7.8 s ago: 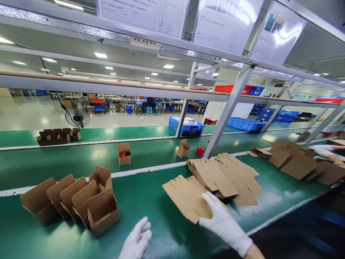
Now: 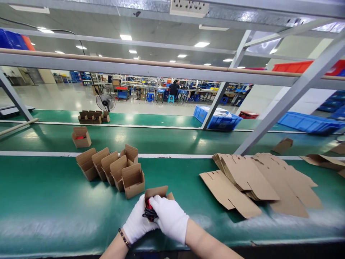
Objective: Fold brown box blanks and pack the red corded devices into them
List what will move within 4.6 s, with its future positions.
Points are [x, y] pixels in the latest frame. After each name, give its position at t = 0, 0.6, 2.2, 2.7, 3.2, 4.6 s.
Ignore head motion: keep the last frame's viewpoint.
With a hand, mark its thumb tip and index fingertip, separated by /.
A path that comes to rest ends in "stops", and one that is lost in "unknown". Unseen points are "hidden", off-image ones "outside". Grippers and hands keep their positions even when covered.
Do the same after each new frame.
brown box folded from a blank: hidden [158, 199] [160, 204] [160, 204] [160, 207] [156, 199]
red device with black cord: [150, 208] [147, 212] [155, 210] [155, 213] [157, 214] [154, 204]
right hand: [160, 219]/[151, 205] [154, 226]/[144, 213] [159, 232]/[152, 225] [162, 254]/[138, 245] [164, 221]/[163, 218] [157, 219]/[153, 226]

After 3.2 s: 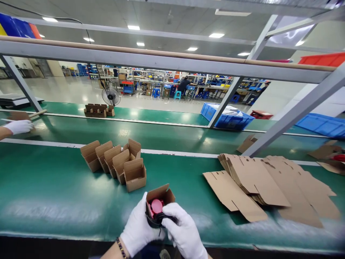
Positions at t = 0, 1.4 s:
brown box folded from a blank: [160, 202] [157, 194]
red device with black cord: [157, 209] [155, 199]
left hand: [161, 226]/[154, 196] [155, 205]/[151, 202]
right hand: [164, 216]/[162, 213] [156, 214]/[153, 220]

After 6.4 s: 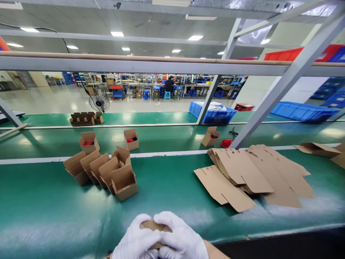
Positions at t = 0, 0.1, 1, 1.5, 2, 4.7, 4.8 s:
brown box folded from a blank: [155, 230] [155, 229] [155, 206] [151, 203] [145, 199] [174, 231] [174, 231]
red device with black cord: [227, 142] [227, 142] [227, 142] [227, 142] [227, 142] [164, 218] [167, 227]
left hand: [164, 246]/[166, 239] [160, 246]/[165, 234] [156, 224]/[149, 198] [157, 221]/[154, 205] [151, 219]/[151, 201] [170, 240]/[162, 219] [171, 244]/[164, 224]
right hand: [155, 253]/[147, 233] [155, 253]/[147, 235] [166, 220]/[159, 203] [157, 238]/[156, 226] [162, 211]/[157, 205] unknown

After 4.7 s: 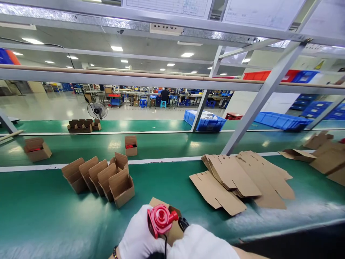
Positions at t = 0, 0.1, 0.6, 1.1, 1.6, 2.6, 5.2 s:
brown box folded from a blank: [171, 223] [171, 223] [171, 223] [171, 223] [179, 230] [149, 211] [149, 199]
red device with black cord: [162, 219] [165, 225] [141, 206] [141, 204] [204, 206] hidden [146, 203]
left hand: [167, 245]/[159, 224] [169, 248]/[161, 229] [140, 211]/[144, 192] [142, 202]/[143, 207] [180, 246]/[182, 205] [154, 232]/[151, 204] [153, 215]/[152, 230]

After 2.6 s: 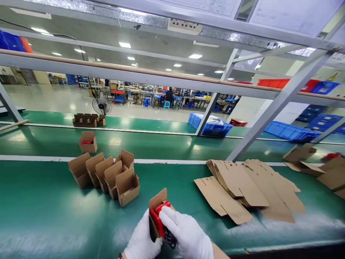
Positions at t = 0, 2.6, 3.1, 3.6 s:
brown box folded from a blank: [158, 214] [159, 201] stops
left hand: [159, 234]/[157, 206] [161, 218]/[158, 232] [161, 235]/[164, 237] [158, 221]/[150, 199]

